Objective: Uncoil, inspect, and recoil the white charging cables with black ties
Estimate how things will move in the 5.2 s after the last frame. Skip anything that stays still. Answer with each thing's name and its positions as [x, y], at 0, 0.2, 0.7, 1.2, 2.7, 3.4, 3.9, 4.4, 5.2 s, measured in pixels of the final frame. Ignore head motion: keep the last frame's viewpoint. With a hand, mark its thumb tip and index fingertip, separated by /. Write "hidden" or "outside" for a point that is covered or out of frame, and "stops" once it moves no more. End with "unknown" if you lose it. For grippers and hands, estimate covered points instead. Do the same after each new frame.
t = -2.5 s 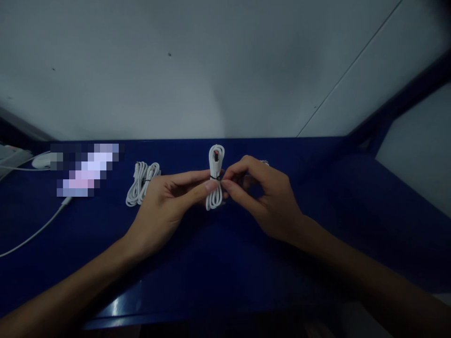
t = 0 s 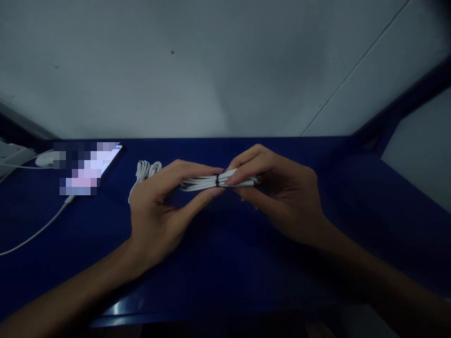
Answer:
white coiled charging cable with black tie: [218, 180] [217, 181] [220, 178] [222, 183] [229, 180] [227, 180] [238, 178] [229, 176] [277, 151]
left hand: [227, 191]/[226, 172] [223, 189]/[225, 174] [223, 187]/[226, 179] [225, 194]/[221, 163] [225, 193]/[228, 177] [222, 192]/[228, 176] [229, 198]/[236, 191] [226, 181]/[238, 202] [220, 195]/[229, 203]
right hand: [233, 186]/[230, 187] [235, 191]/[230, 193] [232, 191]/[227, 173] [232, 185]/[230, 169] [226, 181]/[230, 175] [223, 180]/[224, 173] [225, 176]/[234, 180] [228, 176]/[220, 170] [273, 143]/[276, 146]

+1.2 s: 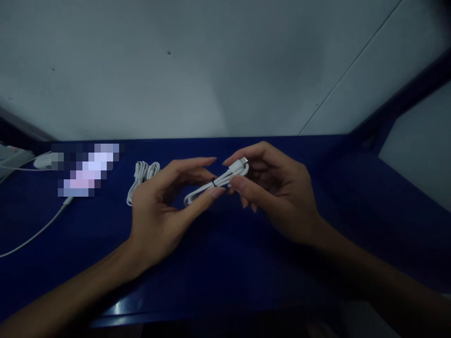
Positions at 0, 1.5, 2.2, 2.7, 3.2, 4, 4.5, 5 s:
white coiled charging cable with black tie: [217, 182] [222, 179] [219, 179] [231, 177] [222, 176] [269, 149] [275, 179] [272, 180]
left hand: [221, 193]/[217, 162] [222, 192]/[225, 176] [219, 191]/[225, 175] [226, 198]/[233, 191] [222, 180]/[235, 201] [217, 194]/[226, 202] [214, 200]/[223, 204] [217, 201]/[225, 205]
right hand: [228, 184]/[226, 169] [222, 181]/[227, 175] [220, 180]/[220, 172] [221, 176]/[231, 179] [225, 176]/[217, 170] [270, 142]/[273, 145] [273, 171]/[278, 173] [270, 165]/[272, 169]

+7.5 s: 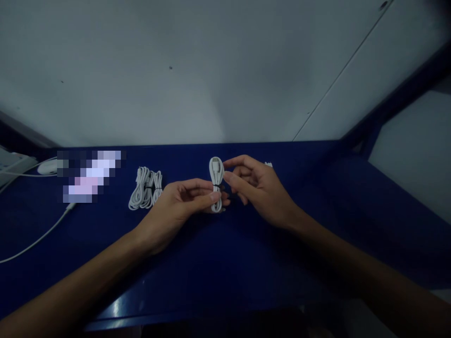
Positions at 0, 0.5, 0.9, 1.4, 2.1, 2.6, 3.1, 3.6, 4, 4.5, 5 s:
white coiled charging cable: [216, 185] [215, 183] [213, 179] [216, 182] [213, 179] [215, 185] [220, 179] [217, 184] [215, 178] [212, 176] [215, 180]
black twist tie: [216, 186] [215, 186] [212, 182] [219, 183] [219, 183] [220, 183] [226, 180] [219, 181] stops
left hand: [225, 195]/[226, 191] [224, 206]/[215, 177] [223, 200]/[213, 182] [218, 190]/[220, 181] [219, 188]/[217, 183] [223, 192]/[217, 189] [221, 193]/[219, 182] [219, 188]/[222, 192] [219, 188]/[217, 181] [217, 186]/[214, 179] [219, 190]/[218, 184]
right hand: [221, 178]/[219, 172] [216, 192]/[218, 190] [217, 187]/[221, 196] [223, 187]/[224, 197] [220, 190]/[225, 193] [224, 183]/[224, 190] [223, 176]/[231, 191] [227, 184]/[219, 184] [224, 180]/[221, 188] [221, 183]/[220, 181] [225, 178]/[221, 184]

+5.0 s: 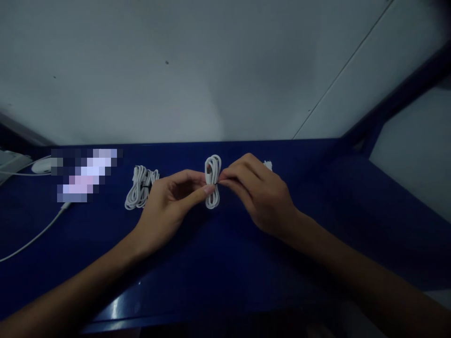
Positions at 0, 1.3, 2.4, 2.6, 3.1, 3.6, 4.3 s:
right hand: [224, 179]/[219, 185] [219, 188]/[222, 193] [222, 185]/[221, 192] [221, 185]/[222, 190] [229, 180]/[226, 181] [219, 188]/[217, 191] [223, 181]/[218, 181]

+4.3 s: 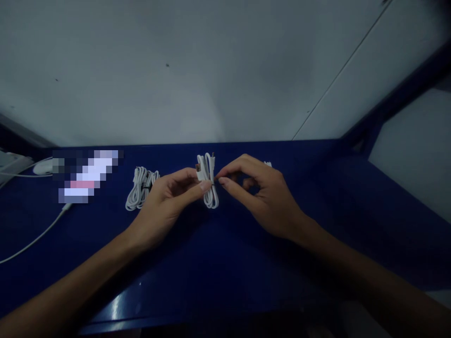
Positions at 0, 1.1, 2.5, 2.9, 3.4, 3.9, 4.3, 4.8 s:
white coiled charging cable: [208, 180] [209, 195] [187, 178] [189, 180] stops
black twist tie: [216, 179] [213, 197] [215, 181] [212, 186] stops
left hand: [212, 186]/[211, 187] [217, 186]/[229, 191] [208, 177]/[211, 191] [215, 179]/[207, 194] [212, 181]/[203, 198] [208, 183]/[203, 198] [211, 184]/[208, 194] [212, 187]/[206, 195]
right hand: [223, 181]/[218, 181] [215, 199]/[213, 201] [218, 185]/[223, 184] [214, 187]/[216, 196] [213, 187]/[211, 210] [214, 185]/[219, 210] [218, 181]/[219, 203] [217, 184]/[220, 206]

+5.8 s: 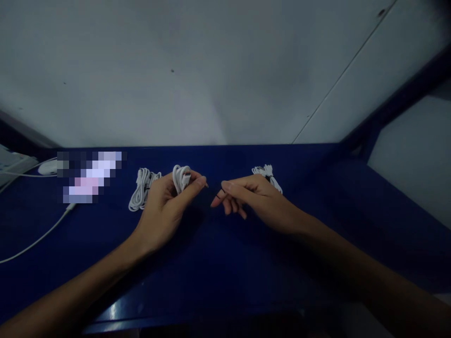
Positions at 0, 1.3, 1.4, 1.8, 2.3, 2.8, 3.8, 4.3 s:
white coiled charging cable: [182, 180] [200, 190] [202, 191] [213, 196] [216, 195] [215, 193] [212, 189] [219, 190]
left hand: [207, 179]/[205, 188] [200, 176]/[214, 179] [199, 176]/[217, 179] [221, 192]/[225, 178] [217, 190]/[218, 185] [216, 187]/[210, 184] [215, 184]/[207, 174] [224, 192]/[224, 192]
right hand: [220, 184]/[213, 207] [229, 192]/[232, 192] [228, 187]/[230, 188] [220, 182]/[216, 184] [226, 175]/[221, 181] [215, 188]/[222, 180] [215, 187]/[220, 185] [218, 183]/[218, 184]

